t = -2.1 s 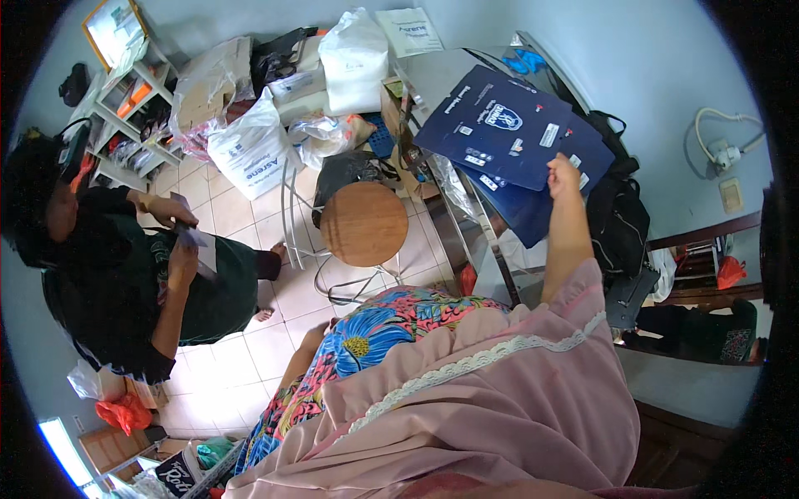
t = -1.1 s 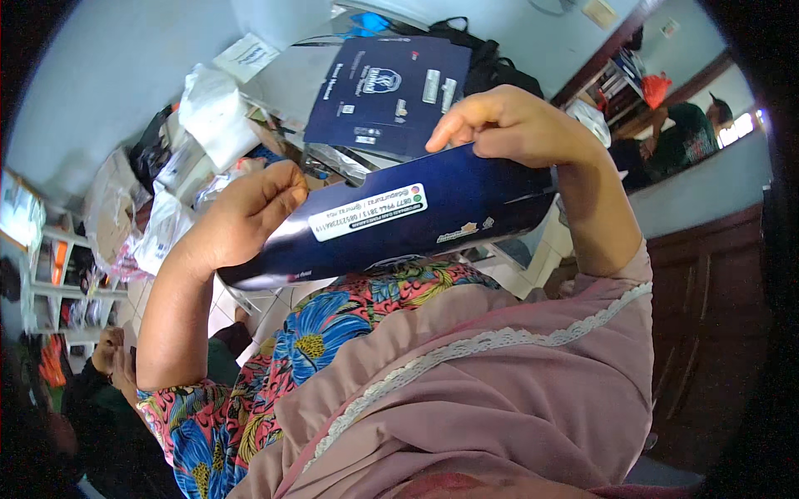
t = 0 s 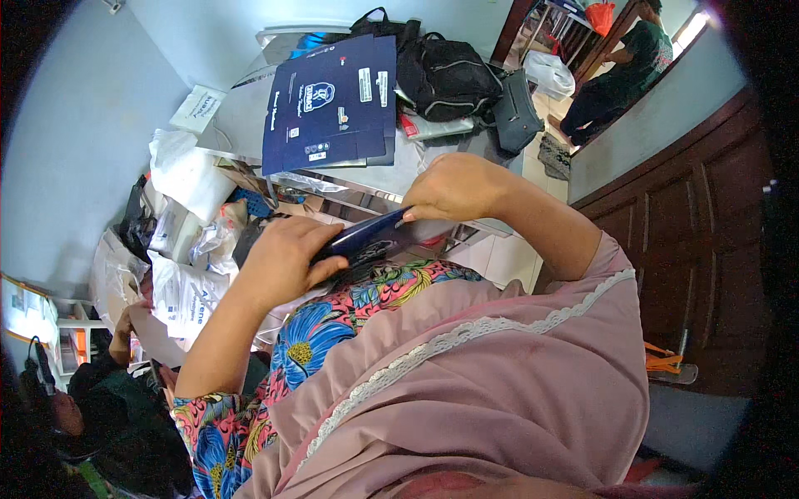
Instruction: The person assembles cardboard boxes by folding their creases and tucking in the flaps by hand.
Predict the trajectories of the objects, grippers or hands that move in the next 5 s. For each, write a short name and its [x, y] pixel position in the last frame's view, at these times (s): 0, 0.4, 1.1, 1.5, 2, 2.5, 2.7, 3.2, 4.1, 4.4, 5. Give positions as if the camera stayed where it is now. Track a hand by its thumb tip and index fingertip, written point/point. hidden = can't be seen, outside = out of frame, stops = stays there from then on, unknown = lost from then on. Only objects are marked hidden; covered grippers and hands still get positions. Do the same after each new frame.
navy blue cardboard box: [362, 243] [370, 245] [352, 263] [365, 265] [321, 154] [287, 110] [264, 99] [275, 93] [313, 176] [342, 144] [225, 83]
left hand: [328, 253]/[326, 239] [359, 262]/[351, 241] [313, 291]/[307, 282] [356, 271]/[346, 274] [246, 225]/[257, 226] [226, 184]/[206, 168] [281, 171]/[248, 146] [273, 154]/[318, 123] [279, 143]/[267, 148] [248, 175]/[233, 187] [168, 167]/[185, 159]
right hand: [414, 220]/[415, 211] [405, 234]/[413, 223] [416, 227]/[415, 225] [373, 260]/[375, 248] [464, 93]/[478, 66] [398, 94]/[377, 87] [344, 101]/[327, 102] [290, 116]/[282, 97] [289, 130]/[292, 116] [347, 76]/[352, 70] [282, 136]/[252, 99]

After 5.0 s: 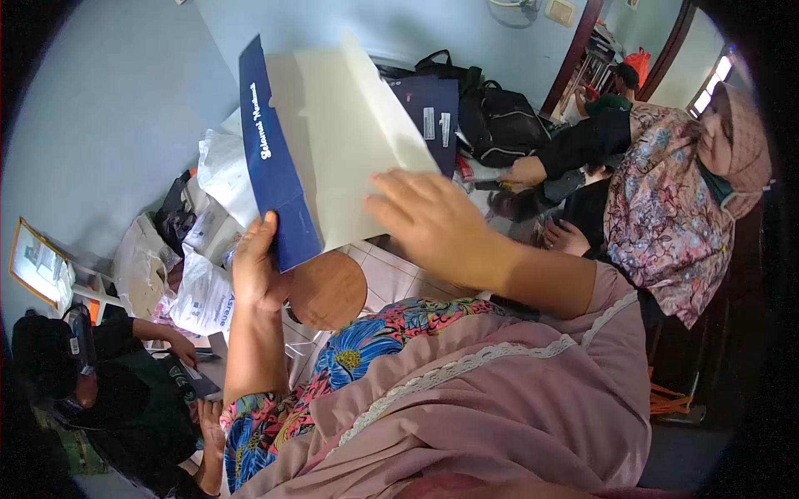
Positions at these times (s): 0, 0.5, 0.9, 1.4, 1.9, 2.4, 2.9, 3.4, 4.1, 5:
navy blue cardboard box: [331, 150] [378, 298] [416, 335] [435, 399] [422, 396] [371, 420] [366, 422] [370, 417] [364, 420] [346, 417]
left hand: [269, 216]/[284, 211] [222, 369]/[283, 252] [341, 384]/[331, 336] [373, 404]/[359, 403] [368, 404]/[378, 398] [342, 449]/[349, 437] [341, 442]/[350, 430] [343, 434]/[353, 420] [319, 410]/[322, 402] [317, 432]/[341, 399]
right hand: [392, 231]/[375, 196] [450, 254]/[438, 242] [480, 310]/[482, 301] [502, 385]/[511, 371] [447, 378]/[445, 380] [384, 412]/[391, 406] [420, 442]/[400, 436] [435, 425]/[407, 416] [400, 414]/[402, 405] [441, 377]/[424, 377]

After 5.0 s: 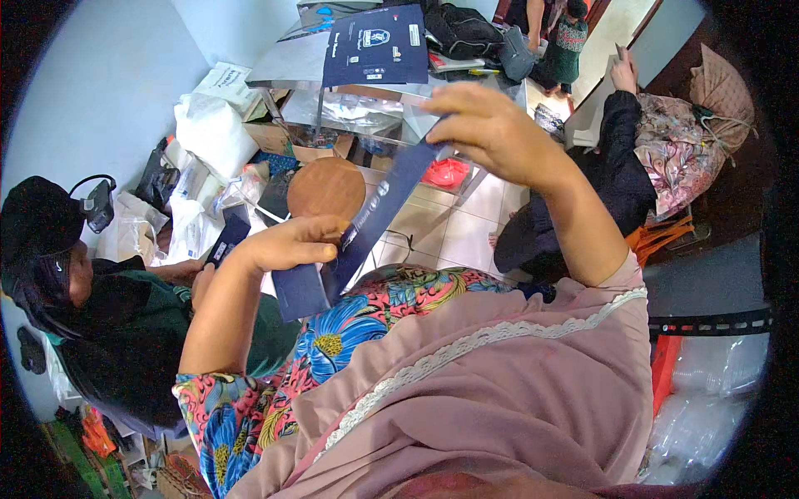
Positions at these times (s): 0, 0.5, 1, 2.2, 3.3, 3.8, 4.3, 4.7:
navy blue cardboard box: [368, 225] [354, 220] [374, 223] [395, 249] [381, 176] [386, 217] [390, 214] [407, 202]
left hand: [337, 254]/[357, 233] [365, 192]/[381, 175] [330, 237]/[343, 224] [372, 276]/[400, 246] [409, 269]/[419, 226] [350, 195]/[359, 183] [343, 187]/[353, 189] [388, 163]/[391, 161]
right hand: [456, 143]/[441, 135] [387, 186]/[349, 148] [415, 220]/[406, 197] [405, 261]/[397, 255] [428, 167]/[456, 136] [423, 219]/[411, 193] [425, 209]/[414, 194] [418, 155]/[421, 152]

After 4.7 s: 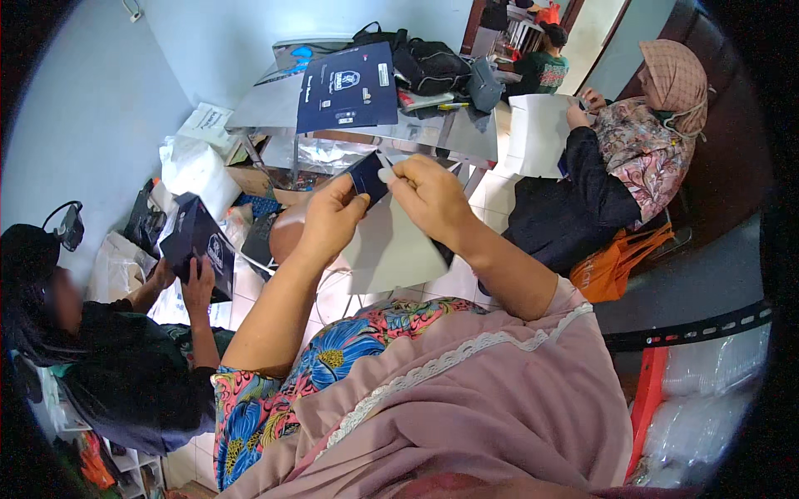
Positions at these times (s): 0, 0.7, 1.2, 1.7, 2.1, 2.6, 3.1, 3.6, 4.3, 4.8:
navy blue cardboard box: [387, 231] [382, 207] [367, 186] [347, 176] [368, 187] [371, 223] [400, 234] [381, 258] [387, 273] [403, 272]
left hand: [367, 195]/[369, 192] [372, 181]/[378, 168] [383, 181]/[384, 176] [384, 196]/[383, 197] [374, 189]/[380, 192] [245, 203]/[281, 192] [308, 231]/[307, 212] [367, 228]/[358, 227] [340, 274]/[372, 245] [361, 323]/[359, 306]
right hand: [394, 183]/[396, 181] [391, 166]/[396, 166] [395, 166]/[404, 167] [392, 180]/[402, 176] [386, 200]/[385, 189] [468, 148]/[460, 146] [440, 211]/[435, 203] [416, 257]/[406, 243] [414, 289]/[404, 284] [425, 294]/[413, 293]

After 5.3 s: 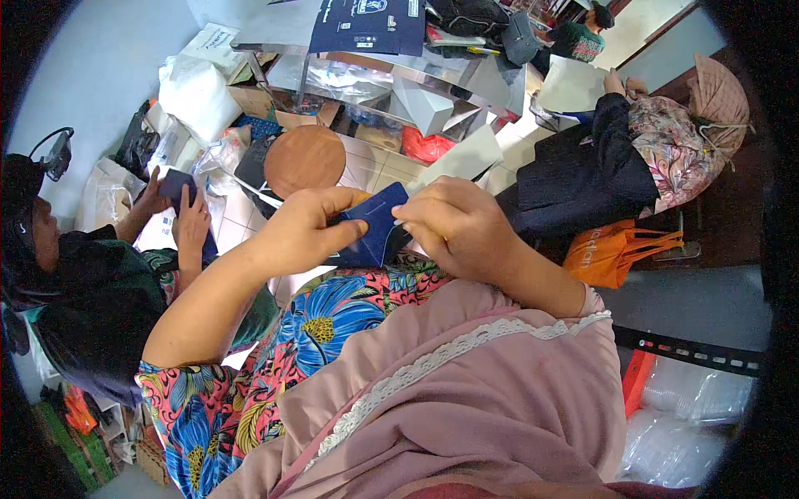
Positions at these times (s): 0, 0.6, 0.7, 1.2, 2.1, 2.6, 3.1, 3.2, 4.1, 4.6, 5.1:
navy blue cardboard box: [393, 222] [399, 210] [398, 209] [394, 184] [378, 126] [370, 122] [351, 146] [344, 146] [331, 85] [381, 95] [411, 135]
left hand: [364, 227]/[380, 213] [373, 245]/[403, 212] [372, 245]/[406, 214] [360, 237]/[404, 201] [407, 200]/[407, 160] [344, 122]/[352, 111] [346, 118]/[339, 94] [356, 124]/[348, 99] [399, 105]/[381, 65] [395, 66]/[399, 45] [406, 83]/[408, 60]
right hand: [415, 233]/[403, 220] [409, 238]/[406, 231] [408, 234]/[404, 227] [399, 211]/[396, 205] [425, 120]/[442, 83] [429, 147]/[401, 114] [418, 124]/[419, 115] [414, 121]/[418, 120] [411, 83]/[415, 79] [426, 97]/[421, 43] [458, 103]/[451, 47]

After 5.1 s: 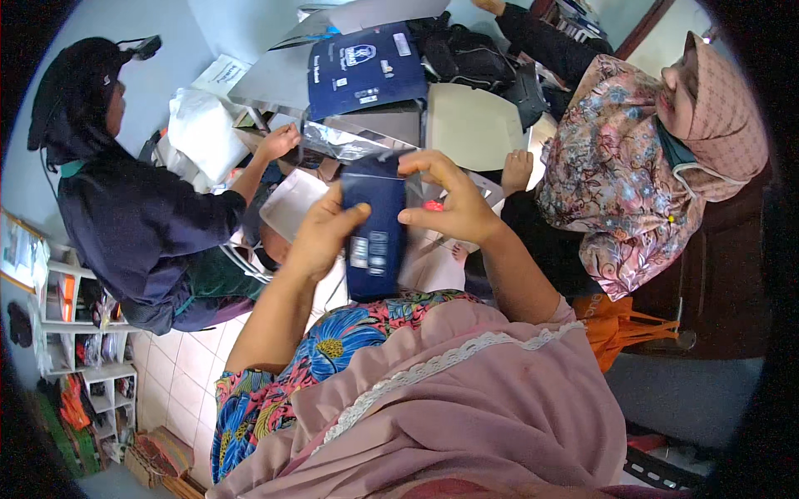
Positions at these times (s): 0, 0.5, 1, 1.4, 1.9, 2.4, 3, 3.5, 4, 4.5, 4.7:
navy blue cardboard box: [375, 231] [333, 232] [412, 41] [405, 54] [390, 46] [399, 58] stops
navy blue cardboard box: [296, 206] [296, 206] [296, 206] [296, 206] [296, 206] [296, 206] [233, 184] [231, 187] [167, 167] [216, 184] [223, 175]
left hand: [363, 206]/[368, 178] [252, 222]/[263, 203] [237, 146]/[239, 134] [259, 217]/[261, 214] [237, 159]/[242, 159] [203, 137]/[211, 143] [268, 231]/[262, 218] [260, 235]/[262, 234] [189, 206]/[206, 193] [196, 182]/[215, 166] [211, 177]/[229, 161]
right hand: [403, 217]/[402, 165] [393, 253]/[361, 180] [409, 57]/[406, 38] [396, 76]/[393, 66] [385, 79]/[378, 56] [322, 135]/[320, 123] [296, 192]/[296, 186] [322, 234]/[322, 226] [277, 228]/[292, 171] [297, 201]/[327, 148] [295, 196]/[314, 150]

